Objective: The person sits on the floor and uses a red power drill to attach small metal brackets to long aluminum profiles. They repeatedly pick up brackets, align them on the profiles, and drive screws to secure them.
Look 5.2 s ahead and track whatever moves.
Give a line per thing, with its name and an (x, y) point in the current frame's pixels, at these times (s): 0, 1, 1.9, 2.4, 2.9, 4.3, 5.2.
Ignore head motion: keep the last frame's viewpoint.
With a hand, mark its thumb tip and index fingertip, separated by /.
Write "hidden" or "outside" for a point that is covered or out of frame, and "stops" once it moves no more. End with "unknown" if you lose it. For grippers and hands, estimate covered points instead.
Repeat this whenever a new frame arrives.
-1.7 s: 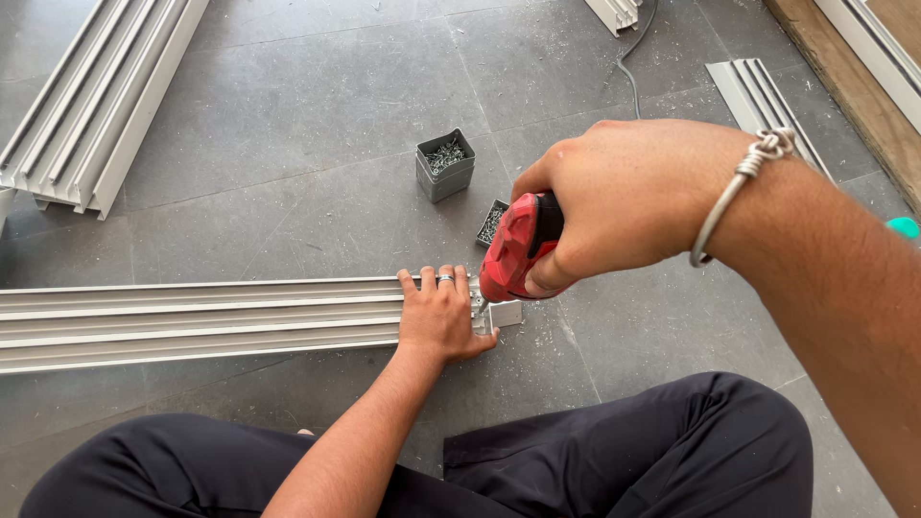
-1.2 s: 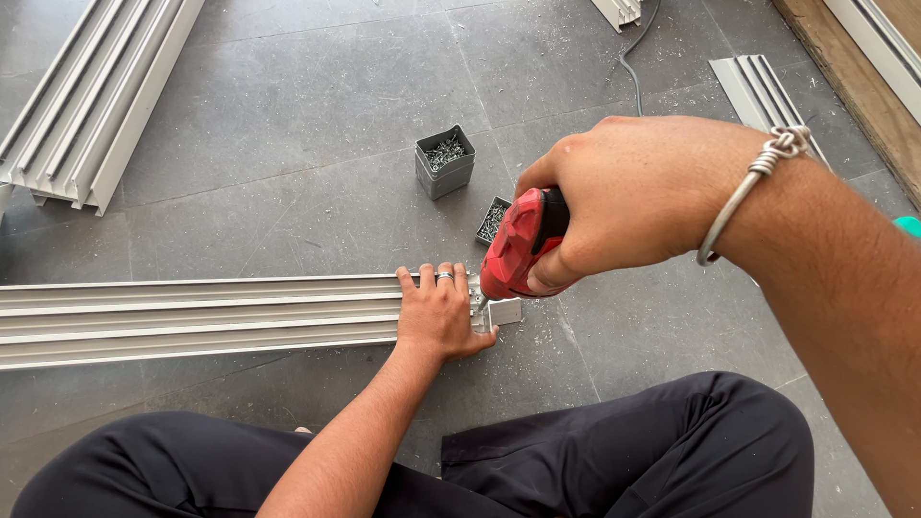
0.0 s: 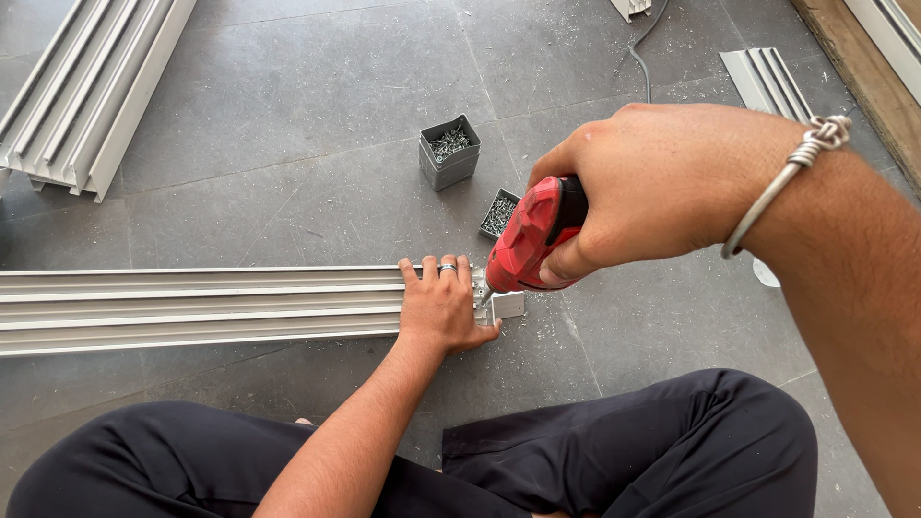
red power drill: (534, 237) (535, 238) (535, 234) (536, 231) (581, 288) (633, 315) (694, 325)
long grooved aluminum profile with end brackets: (237, 307) (240, 307) (239, 306) (243, 306) (233, 311) (256, 328) (235, 304)
left hand: (493, 330)/(456, 258) (491, 331)/(454, 260) (493, 330)/(456, 258) (493, 328)/(454, 260) (500, 331)/(462, 259) (508, 344)/(477, 267) (498, 329)/(460, 252)
right hand: (554, 286)/(556, 209) (557, 286)/(559, 214) (560, 278)/(556, 203) (558, 275)/(555, 202) (637, 338)/(566, 254) (699, 340)/(600, 323) (753, 394)/(687, 280)

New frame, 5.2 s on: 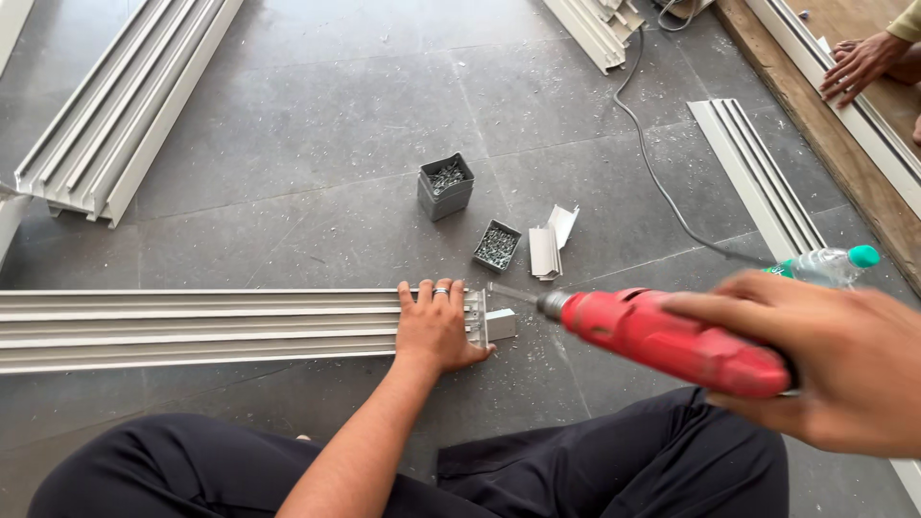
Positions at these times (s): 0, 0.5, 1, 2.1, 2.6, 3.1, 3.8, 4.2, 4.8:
red power drill: (669, 340) (646, 270) (636, 270) (698, 286) (598, 312) (583, 316) (577, 318) (597, 312) (663, 286)
long grooved aluminum profile with end brackets: (237, 327) (227, 325) (231, 325) (226, 323) stops
left hand: (490, 352)/(454, 279) (468, 342)/(461, 311) (466, 335)/(465, 331) (449, 306)/(447, 290) (452, 313)/(454, 296) (454, 314)/(458, 295) (460, 326)/(463, 297) (465, 329)/(464, 298) (433, 280)/(400, 230)
right hand: (724, 402)/(661, 298) (687, 285)/(646, 264) (675, 276)/(632, 262) (717, 318)/(707, 258) (597, 354)/(599, 276) (607, 363)/(602, 292) (580, 358)/(576, 279) (607, 354)/(613, 278) (658, 327)/(674, 254)

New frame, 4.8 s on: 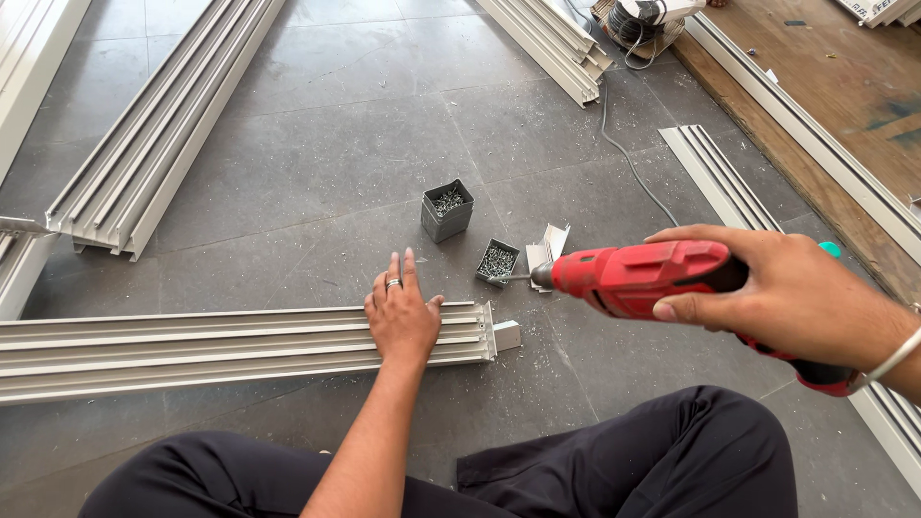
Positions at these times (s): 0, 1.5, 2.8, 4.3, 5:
red power drill: (655, 281) (654, 302) (678, 311) (591, 311) (583, 302)
long grooved aluminum profile with end brackets: (242, 348) (242, 348) (242, 348) (262, 353) (263, 353)
left hand: (439, 299)/(406, 253) (459, 294)/(452, 286) (464, 284)/(461, 280) (497, 367)/(460, 300) (499, 366)/(461, 298)
right hand: (654, 316)/(662, 253) (656, 333)/(656, 275) (683, 355)/(690, 287) (606, 352)/(601, 282) (623, 345)/(601, 282)

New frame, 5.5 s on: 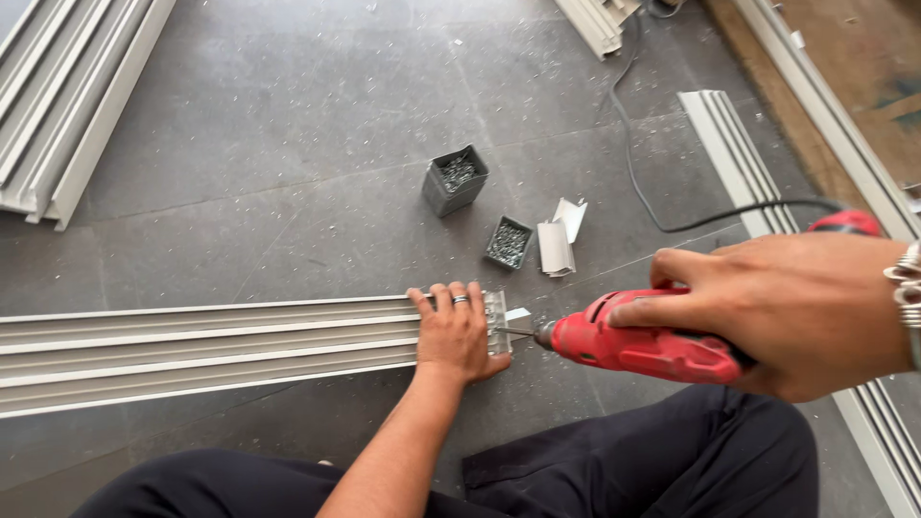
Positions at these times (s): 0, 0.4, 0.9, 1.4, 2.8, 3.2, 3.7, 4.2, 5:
red power drill: (645, 340) (631, 320) (650, 302) (653, 260) (634, 284) stops
long grooved aluminum profile with end brackets: (252, 345) (245, 351) (240, 348) (209, 342) (65, 333) outside outside outside outside
small metal angle bracket: (518, 321) (518, 321) (518, 321) (518, 321) hidden hidden hidden hidden (400, 296)
left hand: (505, 360)/(466, 283) (507, 365)/(470, 287) (506, 360)/(468, 280) (429, 301)/(369, 242) (36, 330)/(99, 312) outside outside outside (375, 293)/(373, 280)
right hand: (734, 376)/(617, 317) (739, 319)/(610, 335) (734, 332)/(616, 298) (620, 300)/(663, 253) (525, 250)/(542, 230) (372, 140)/(369, 93) (119, 144)/(165, 158) (310, 207)/(320, 218) (547, 229)/(538, 226)

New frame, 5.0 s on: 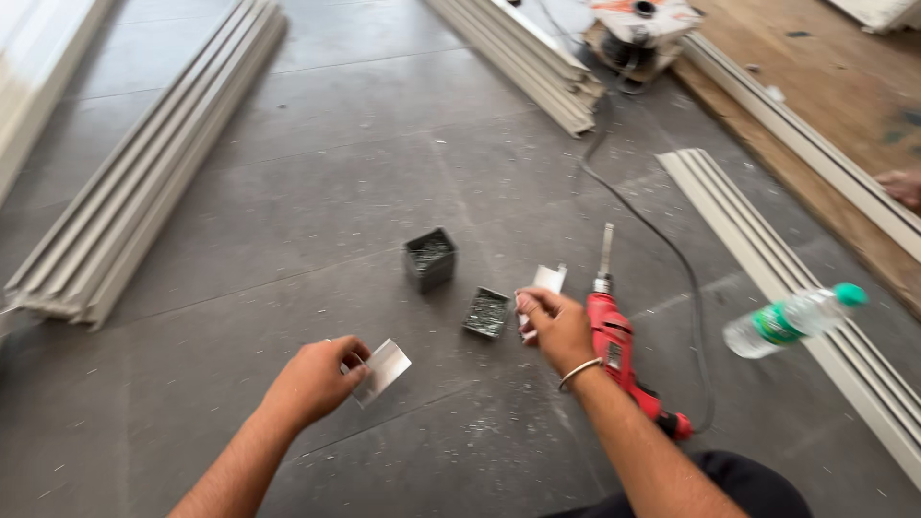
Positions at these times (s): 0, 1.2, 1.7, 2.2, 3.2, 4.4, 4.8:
long grooved aluminum profile: (789, 285) (909, 278) (739, 90) (235, 354) (167, 443) (194, 447) (199, 446)
small metal angle bracket: (380, 371) hidden (494, 401) (494, 401) (494, 401) (490, 396) (483, 403)
right hand: (523, 297)/(518, 294) outside (847, 277)/outside (265, 386)/(272, 358) (344, 432)/(333, 432) (505, 405)/(510, 379) (484, 413)/(483, 389)

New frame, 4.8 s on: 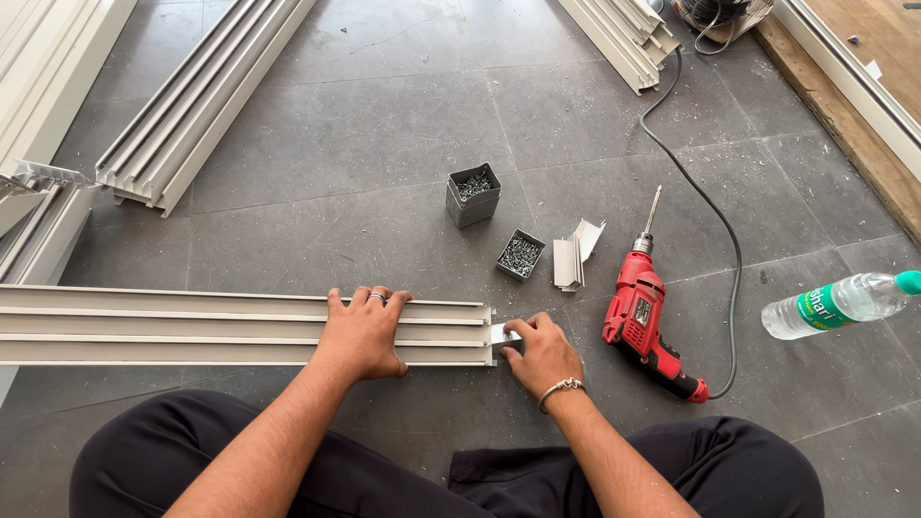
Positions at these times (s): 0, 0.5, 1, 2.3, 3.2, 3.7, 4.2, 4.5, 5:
long grooved aluminum profile: (247, 328) (254, 333) (253, 334) (238, 331) (219, 327) stops
small metal angle bracket: (567, 263) (567, 263) (567, 263) (570, 263) (468, 311) (471, 311) (466, 320) (461, 314) (466, 320)
left hand: (399, 375)/(405, 293) (401, 383)/(405, 299) (399, 383)/(404, 300) (399, 380)/(405, 295) (413, 285)/(423, 291) (430, 304)/(441, 312) (435, 308)/(436, 313) (428, 305)/(428, 311) (435, 301)/(437, 320)
right hand: (504, 350)/(507, 328) (503, 335)/(497, 325) (505, 351)/(485, 324) (586, 271)/(596, 278) (500, 317)/(510, 314) (507, 313)/(510, 308) (509, 315)/(504, 312) (516, 306)/(501, 304) (498, 322)/(498, 316)

